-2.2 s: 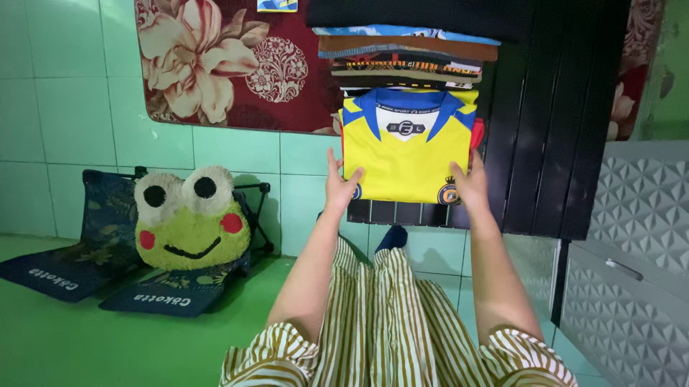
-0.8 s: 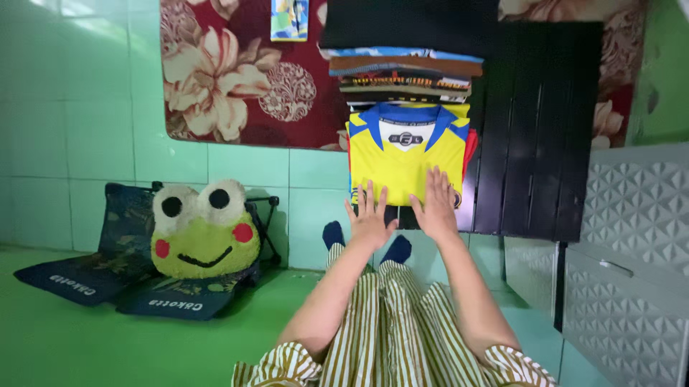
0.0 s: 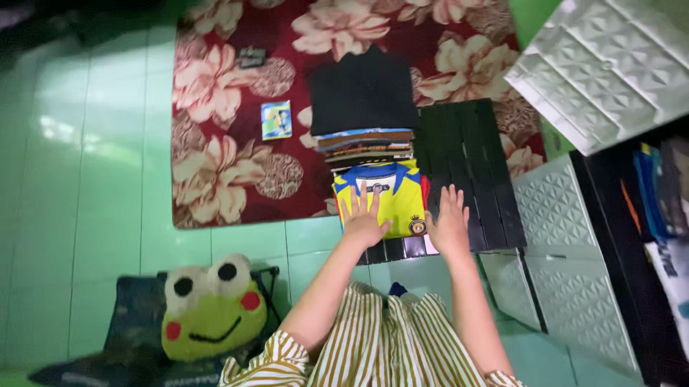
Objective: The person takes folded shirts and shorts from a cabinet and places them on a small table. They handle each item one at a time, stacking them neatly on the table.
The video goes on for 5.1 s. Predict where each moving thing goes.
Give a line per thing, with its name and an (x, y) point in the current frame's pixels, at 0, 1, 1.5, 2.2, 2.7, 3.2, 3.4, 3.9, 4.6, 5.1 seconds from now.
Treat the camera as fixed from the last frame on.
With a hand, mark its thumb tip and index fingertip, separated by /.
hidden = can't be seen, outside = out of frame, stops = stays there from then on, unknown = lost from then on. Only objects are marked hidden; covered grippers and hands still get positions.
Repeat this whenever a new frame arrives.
left hand: (391, 222)/(376, 187) (506, 267)/(531, 225) (533, 280)/(573, 251) (630, 286)/(672, 264) outside outside outside outside (688, 253)/(686, 254) (604, 258)/(609, 254)
right hand: (426, 215)/(446, 188) (529, 285)/(576, 287) (544, 290)/(589, 304) (643, 298)/outside outside outside outside outside outside (650, 341)/(650, 328)

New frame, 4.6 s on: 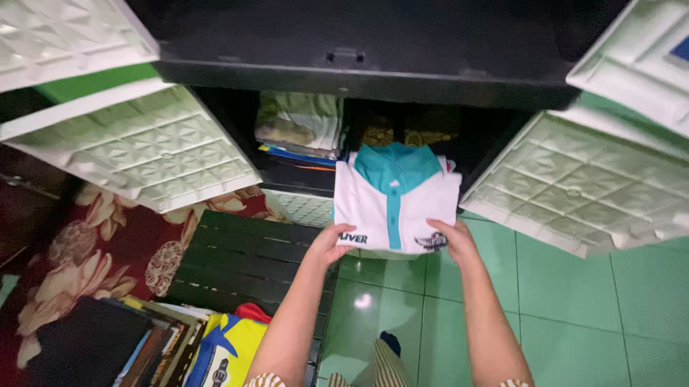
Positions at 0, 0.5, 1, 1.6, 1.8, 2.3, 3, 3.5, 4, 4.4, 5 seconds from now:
white polo shirt with teal collar: (395, 202) (367, 291) outside outside outside outside outside outside outside outside outside
left hand: (353, 226)/(359, 219) (322, 314)/(328, 294) outside outside outside outside outside outside outside outside outside
right hand: (432, 222)/(431, 215) (414, 297)/(408, 280) outside/(333, 360) outside/(251, 386) outside outside/(225, 377) (208, 386)/(210, 377) outside/(226, 355) outside/(249, 358) (250, 383)/(259, 357) outside

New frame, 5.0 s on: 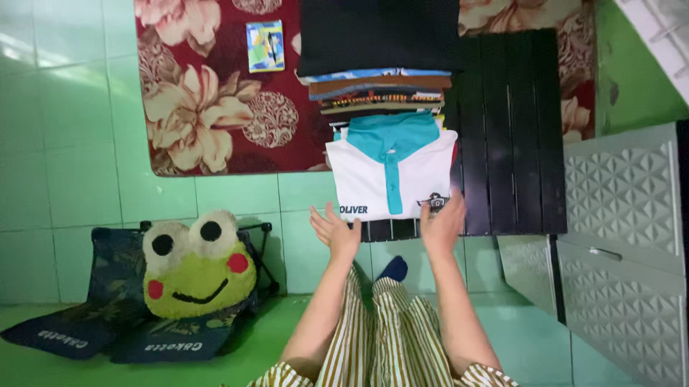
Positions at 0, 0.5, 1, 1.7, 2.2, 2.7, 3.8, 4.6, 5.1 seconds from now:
left hand: (358, 220)/(327, 203) (397, 276)/(377, 237) (424, 311)/(407, 265) (458, 302)/(462, 243) (496, 291)/(540, 244) (527, 290)/(599, 262) outside outside outside
right hand: (424, 205)/(456, 189) (404, 269)/(426, 239) (454, 309)/(485, 278) (476, 308)/(519, 282) (502, 298)/(560, 290) (528, 296)/(582, 312) outside outside outside

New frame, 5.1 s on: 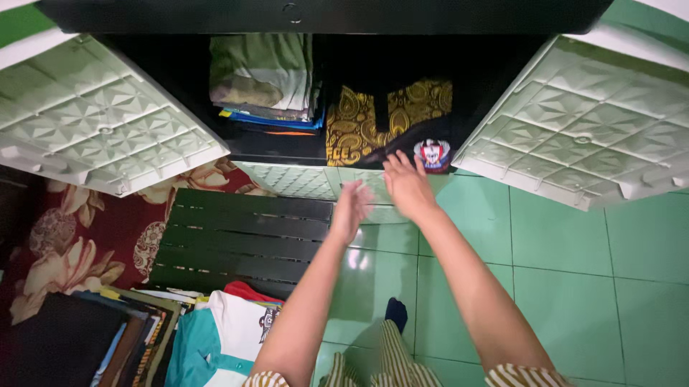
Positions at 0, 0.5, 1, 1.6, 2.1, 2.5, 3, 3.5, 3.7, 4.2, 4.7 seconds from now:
black and gold paisley shirt: (389, 123) (378, 154) (371, 195) (374, 284) (310, 345) outside (275, 362) (276, 371) (268, 374) (270, 364) (270, 364)
left hand: (347, 181)/(361, 177) (324, 176)/(336, 174) (320, 225)/(330, 214) (315, 348)/(320, 320) outside outside outside outside outside outside outside
right hand: (386, 177)/(387, 163) (432, 184)/(433, 186) (413, 219)/(407, 205) (417, 306)/(404, 289) (313, 376)/(304, 360) outside (252, 367)/(252, 347) (247, 368)/(251, 354) (236, 375)/(230, 362) (265, 372)/(257, 336) outside

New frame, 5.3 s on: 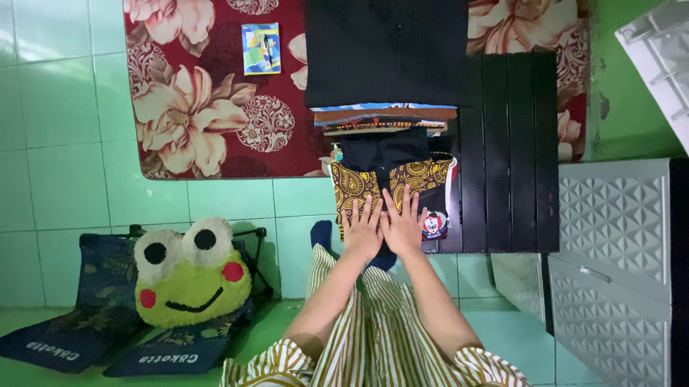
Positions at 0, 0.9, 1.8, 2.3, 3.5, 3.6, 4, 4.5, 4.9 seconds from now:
left hand: (382, 224)/(380, 200) (389, 267)/(372, 227) (435, 304)/(422, 259) (468, 322)/(468, 278) (495, 305)/(536, 270) (499, 305)/(541, 271) (514, 302)/(563, 272) (521, 302)/(580, 280) (567, 282)/(620, 257)
right hand: (382, 214)/(385, 190) (398, 264)/(427, 228) (443, 307)/(480, 273) (476, 320)/(520, 290) (510, 310)/(556, 307) (509, 305)/(555, 303) (519, 304)/(567, 307) (520, 300)/(568, 307) (568, 281)/(624, 292)

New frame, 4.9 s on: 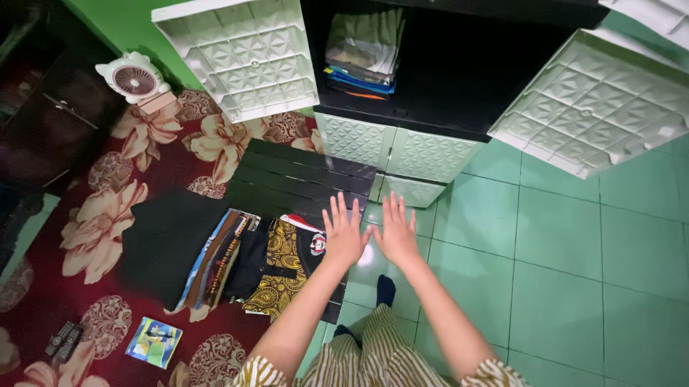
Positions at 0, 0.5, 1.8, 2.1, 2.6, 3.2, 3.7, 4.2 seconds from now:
gray and white shorts with beige patch: (364, 44) (364, 44) (364, 44) (364, 44) outside (406, 98) (359, 231) (344, 233)
left hand: (370, 231)/(354, 200) (374, 183)/(363, 149) (375, 62)/(358, 45) (369, 57)/(350, 49) (387, 60)/(394, 64) (391, 153)/(384, 138) (339, 255)/(342, 239) (360, 270)/(351, 257)
right hand: (373, 229)/(387, 198) (388, 176)/(401, 145) (407, 63)/(411, 55) (415, 55)/(413, 56) (417, 54)/(417, 55) (425, 116)/(411, 115) (397, 205)/(385, 201) (380, 210)/(369, 207)

